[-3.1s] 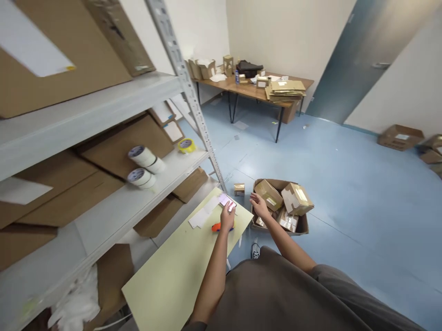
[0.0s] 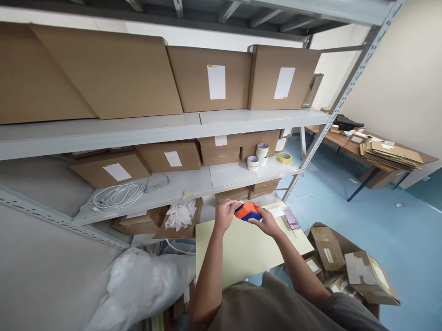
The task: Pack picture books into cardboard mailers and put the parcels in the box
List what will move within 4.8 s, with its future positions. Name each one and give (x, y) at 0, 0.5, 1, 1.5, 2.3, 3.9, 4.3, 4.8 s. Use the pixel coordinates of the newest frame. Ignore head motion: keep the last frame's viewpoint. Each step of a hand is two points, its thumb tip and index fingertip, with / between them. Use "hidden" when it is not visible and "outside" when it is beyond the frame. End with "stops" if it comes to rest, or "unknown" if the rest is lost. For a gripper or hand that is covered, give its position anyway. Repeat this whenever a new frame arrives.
orange and blue tape dispenser: (248, 212) (236, 203) (240, 191) (235, 177) (238, 176) stops
small yellow and red picture book: hidden hidden hidden hidden outside outside outside (168, 327)
left hand: (237, 201)/(240, 204) (214, 195)/(218, 194) (227, 189)/(214, 181) (219, 203)/(208, 196) (220, 259)/(214, 249) outside outside (181, 316)/(178, 313)
right hand: (248, 219)/(251, 212) (236, 209)/(242, 207) (244, 195)/(245, 194) (238, 179)/(237, 176) (227, 241)/(220, 235) outside outside (191, 298)/(195, 285)

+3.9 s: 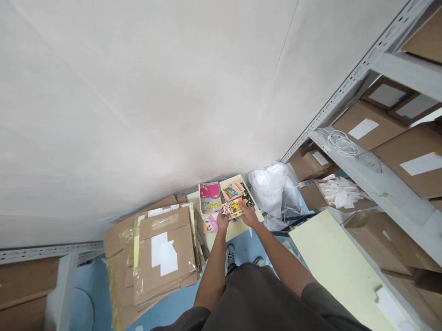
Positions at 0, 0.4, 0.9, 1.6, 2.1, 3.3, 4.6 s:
small yellow and red picture book: (233, 209) (252, 209) (333, 229) outside outside outside outside
left hand: (231, 210)/(228, 210) (247, 212)/(243, 208) (313, 228)/(306, 223) (418, 294)/(400, 278) (431, 290)/(430, 278) (435, 258)/(429, 255) outside/(429, 268)
right hand: (242, 215)/(239, 205) (257, 208)/(258, 200) (327, 233)/(326, 231) (433, 318)/(420, 308) (429, 287)/(427, 277) outside outside/(439, 275)

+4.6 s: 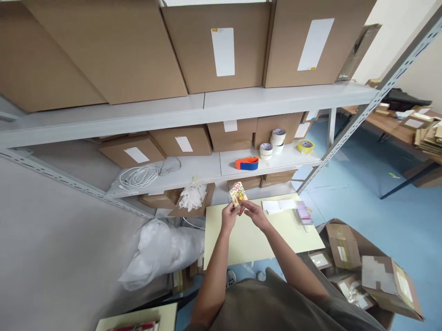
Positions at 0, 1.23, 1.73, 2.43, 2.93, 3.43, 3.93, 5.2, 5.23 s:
orange and blue tape dispenser: (247, 164) (247, 164) (247, 164) (247, 164) (247, 164) (248, 163) (237, 195) (294, 230) (294, 230)
small yellow and red picture book: (238, 195) (240, 219) (211, 216) stops
left hand: (242, 206)/(241, 200) (240, 226)/(239, 223) unknown
right hand: (244, 209)/(243, 201) (244, 225)/(244, 225) (214, 224)/(214, 222) (247, 211)/(245, 202) (258, 182)/(255, 172) (250, 169)/(249, 167) (243, 201)/(241, 200) (272, 222)/(272, 215) (268, 221)/(268, 214)

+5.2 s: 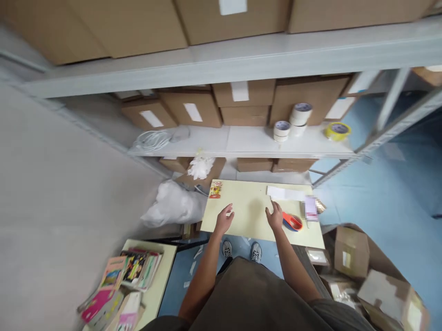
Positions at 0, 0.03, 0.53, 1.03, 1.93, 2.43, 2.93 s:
white foam wrapping sheet: hidden hidden hidden hidden (154, 211) (162, 195) (207, 201)
left hand: (233, 212)/(232, 204) (230, 213)/(229, 205) (171, 228)/(168, 223) (159, 213)/(158, 211) (137, 221)/(141, 218) (160, 209)/(158, 206) (194, 206)/(197, 207)
right hand: (268, 208)/(270, 202) (264, 207)/(266, 200) (188, 214)/(186, 210) (164, 211)/(164, 204) (156, 210)/(153, 207) (163, 198)/(168, 198) (214, 204)/(219, 201)

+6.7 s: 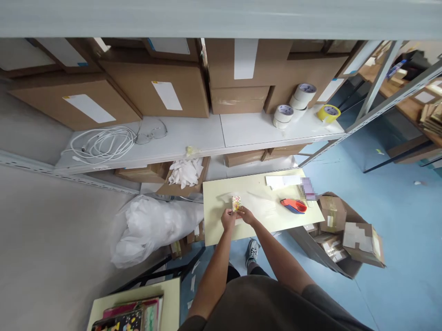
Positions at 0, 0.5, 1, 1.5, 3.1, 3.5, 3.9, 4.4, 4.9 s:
small yellow and red picture book: (237, 203) (250, 205) (249, 202) (232, 205) (213, 198) (218, 202) stops
white foam wrapping sheet: (253, 202) (261, 201) (256, 202) (236, 204) (213, 196) (218, 200) stops
left hand: (235, 212)/(234, 211) (260, 217)/(257, 210) (244, 216)/(244, 210) (232, 213)/(230, 214) unknown

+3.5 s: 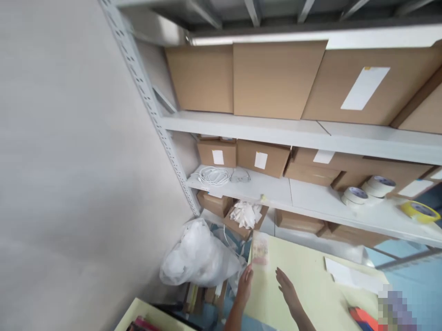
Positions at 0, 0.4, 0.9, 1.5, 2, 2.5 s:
right hand: (278, 274)/(274, 268) (280, 297)/(272, 279) outside unknown

